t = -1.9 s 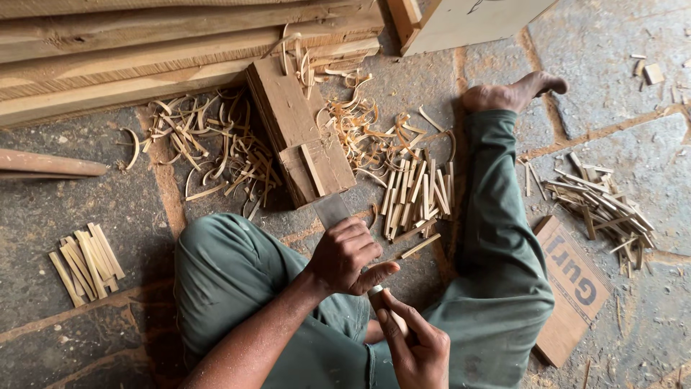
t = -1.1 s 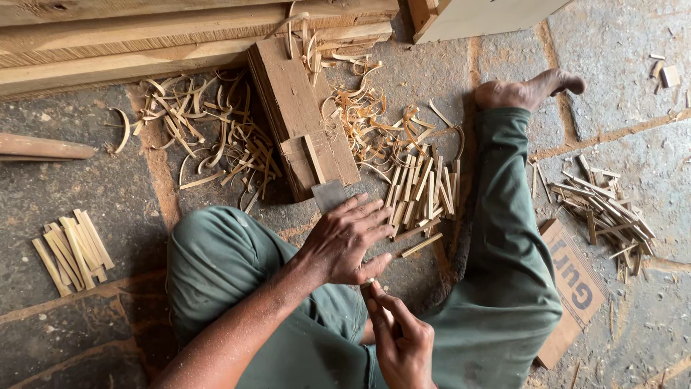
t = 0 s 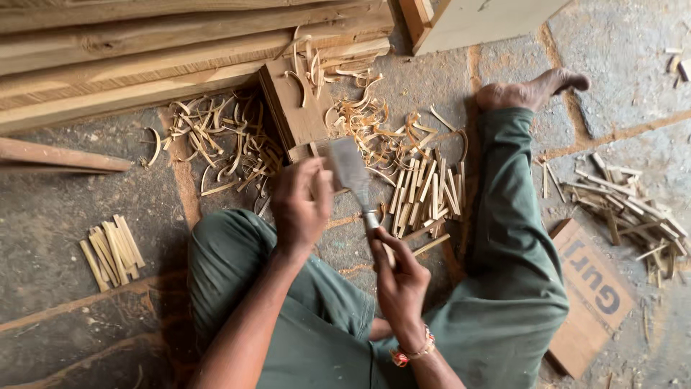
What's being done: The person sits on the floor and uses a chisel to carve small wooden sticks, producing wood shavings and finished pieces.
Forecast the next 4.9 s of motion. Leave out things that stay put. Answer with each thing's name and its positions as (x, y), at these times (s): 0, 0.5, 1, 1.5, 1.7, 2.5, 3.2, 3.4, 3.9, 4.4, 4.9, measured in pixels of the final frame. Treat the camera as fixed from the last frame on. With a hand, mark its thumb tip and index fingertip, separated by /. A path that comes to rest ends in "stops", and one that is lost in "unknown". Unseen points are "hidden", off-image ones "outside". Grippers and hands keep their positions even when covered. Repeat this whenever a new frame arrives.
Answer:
wide chisel with wooden handle: (366, 207) (371, 209) (371, 209) (375, 240) (367, 255) stops
left hand: (321, 171)/(318, 165) (321, 171)/(318, 178) (321, 172)/(317, 175) (398, 241)/(387, 226) (400, 259)/(373, 252) (399, 258)/(374, 255) (398, 258)/(372, 255) (398, 259)/(372, 255) (398, 259)/(372, 256) (397, 257)/(371, 255) (397, 265)/(394, 229)
right hand: (375, 244)/(378, 230) (382, 245)/(385, 232) (381, 245)/(382, 232) (395, 292)/(397, 271) (386, 306)/(389, 287) (387, 309)/(388, 292) (387, 310)/(389, 294) (387, 310)/(389, 295) (385, 310)/(387, 294) (385, 309)/(387, 290) (380, 307)/(381, 300)

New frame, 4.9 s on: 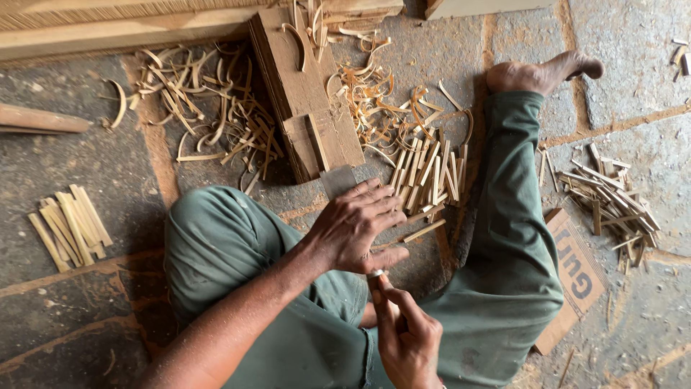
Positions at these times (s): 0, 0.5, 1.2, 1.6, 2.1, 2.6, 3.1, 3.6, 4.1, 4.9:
wide chisel with wooden handle: (365, 245) (346, 186) (370, 244) (368, 240) (350, 186) (377, 206) (372, 204) (371, 204) (373, 203) (370, 241)
left hand: (403, 256)/(398, 215) (379, 182)/(382, 146) (413, 262)/(376, 246) (401, 241)/(402, 214) (374, 183)/(387, 156) (322, 141)/(308, 140) (323, 149)/(317, 147) (313, 137)/(308, 138) (311, 135)/(302, 138) (408, 240)/(382, 229)
right hand: (380, 298)/(381, 290) (358, 228)/(357, 228) (391, 296)/(394, 277) (384, 288)/(384, 283) (361, 225)/(362, 228) (388, 247)/(391, 235) (382, 245)/(384, 236) (379, 245)/(380, 238) (380, 244)/(382, 236) (391, 296)/(394, 278)

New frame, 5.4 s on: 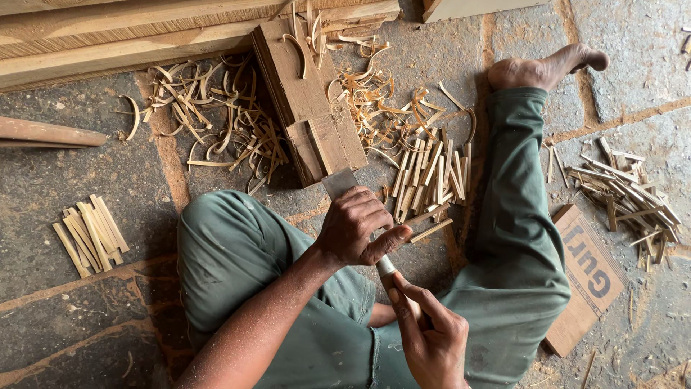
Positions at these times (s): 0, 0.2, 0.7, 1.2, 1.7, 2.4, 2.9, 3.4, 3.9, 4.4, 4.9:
wide chisel with wooden handle: (373, 240) (372, 240) (364, 227) (348, 183) (393, 187) (368, 240) (362, 221) (348, 183) (375, 203) stops
thin pale wooden stick: (318, 147) (318, 147) (318, 147) (318, 147) (318, 147) (318, 147) (318, 147) (314, 142) (310, 137) (345, 173) (337, 162)
left hand: (408, 234)/(383, 230) (407, 235)/(391, 223) (398, 212)/(396, 176) (388, 159)/(389, 107) (399, 226)/(400, 169) (403, 233)/(386, 224) (395, 205)/(397, 175) (378, 157)/(383, 117) (321, 138)/(308, 145) (342, 178)/(338, 173) (335, 168)/(331, 165)
right hand: (396, 295)/(398, 275) (396, 297)/(395, 279) (385, 280)/(385, 278) (362, 226)/(361, 225) (402, 236)/(403, 219) (388, 294)/(391, 279) (379, 273)/(380, 271) (360, 224)/(359, 223) (384, 243)/(387, 236) (380, 240)/(380, 233) (380, 239)/(382, 234)

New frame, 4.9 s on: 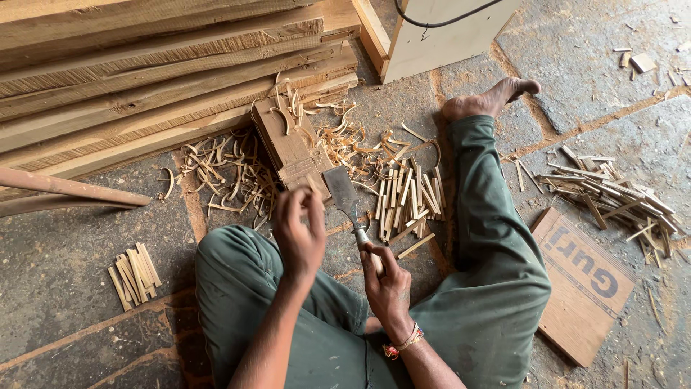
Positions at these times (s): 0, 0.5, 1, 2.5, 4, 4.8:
wide chisel with wooden handle: (356, 224) (356, 225) (357, 224) (355, 247) (373, 233) (360, 232)
thin pale wooden stick: (314, 188) (308, 186) (307, 181) (301, 176) (301, 176) (325, 225)
left hand: (315, 194)/(314, 194) (307, 182)/(306, 186) (311, 181)/(308, 187) (383, 233)/(370, 238) (354, 196)/(353, 190) (331, 229)/(325, 219)
right hand: (365, 253)/(368, 249) (366, 256)/(367, 252) (366, 255)/(368, 251) (377, 289)/(376, 275) (392, 272)/(395, 258) (366, 266)/(373, 252)

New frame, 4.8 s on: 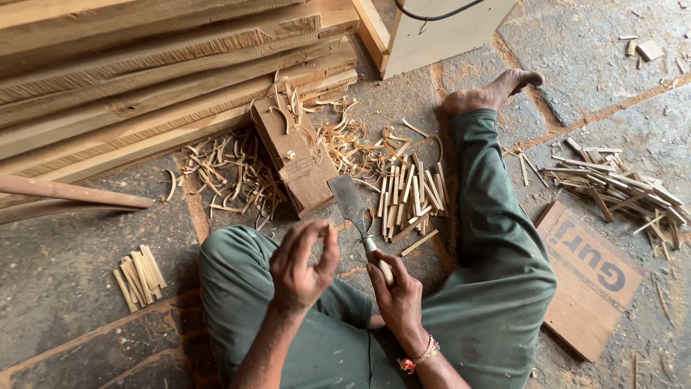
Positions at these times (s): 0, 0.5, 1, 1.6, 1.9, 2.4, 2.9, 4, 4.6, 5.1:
thin pale wooden stick: (328, 228) (343, 237) (331, 241) (322, 239) (297, 233) (140, 273) hidden hidden hidden hidden
left hand: (335, 232)/(328, 222) (349, 254)/(342, 244) (331, 248)/(333, 234) (317, 244)/(320, 232) (285, 232)/(297, 222) (141, 264)/(137, 263) (126, 244)/(124, 249) (376, 177)/(373, 179) (378, 186)/(376, 181) (388, 196)/(380, 174)
right hand: (371, 267)/(377, 253) (368, 267)/(376, 251) (369, 267)/(377, 252) (369, 267)/(376, 252) (369, 267)/(377, 252) (373, 265)/(382, 249) (370, 268)/(375, 251) (353, 275)/(361, 252) stops

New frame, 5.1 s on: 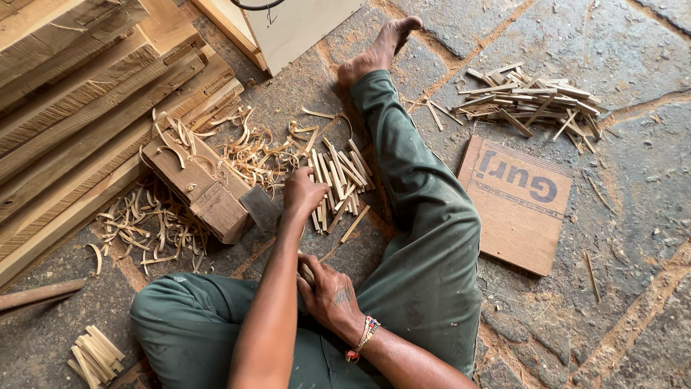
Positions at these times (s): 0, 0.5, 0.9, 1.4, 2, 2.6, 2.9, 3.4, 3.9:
wide chisel with wooden handle: (285, 243) (286, 244) (292, 243) (294, 238) (298, 240) stops
small square-cut wooden stick: (311, 178) (330, 203) (314, 224) (216, 203) (230, 212) (225, 208) stops
left hand: (322, 189)/(310, 171) (324, 218)/(332, 182) (327, 231)/(328, 215) (230, 216)/(227, 202) (254, 227)/(235, 212) (246, 223)/(233, 210) stops
right hand: (299, 280)/(301, 257) (300, 279)/(306, 259) (307, 280)/(313, 267) (305, 273)/(312, 252) (309, 274)/(315, 254) (312, 274)/(317, 252) (312, 275)/(317, 253) (312, 274)/(317, 252) (315, 270)/(321, 245)

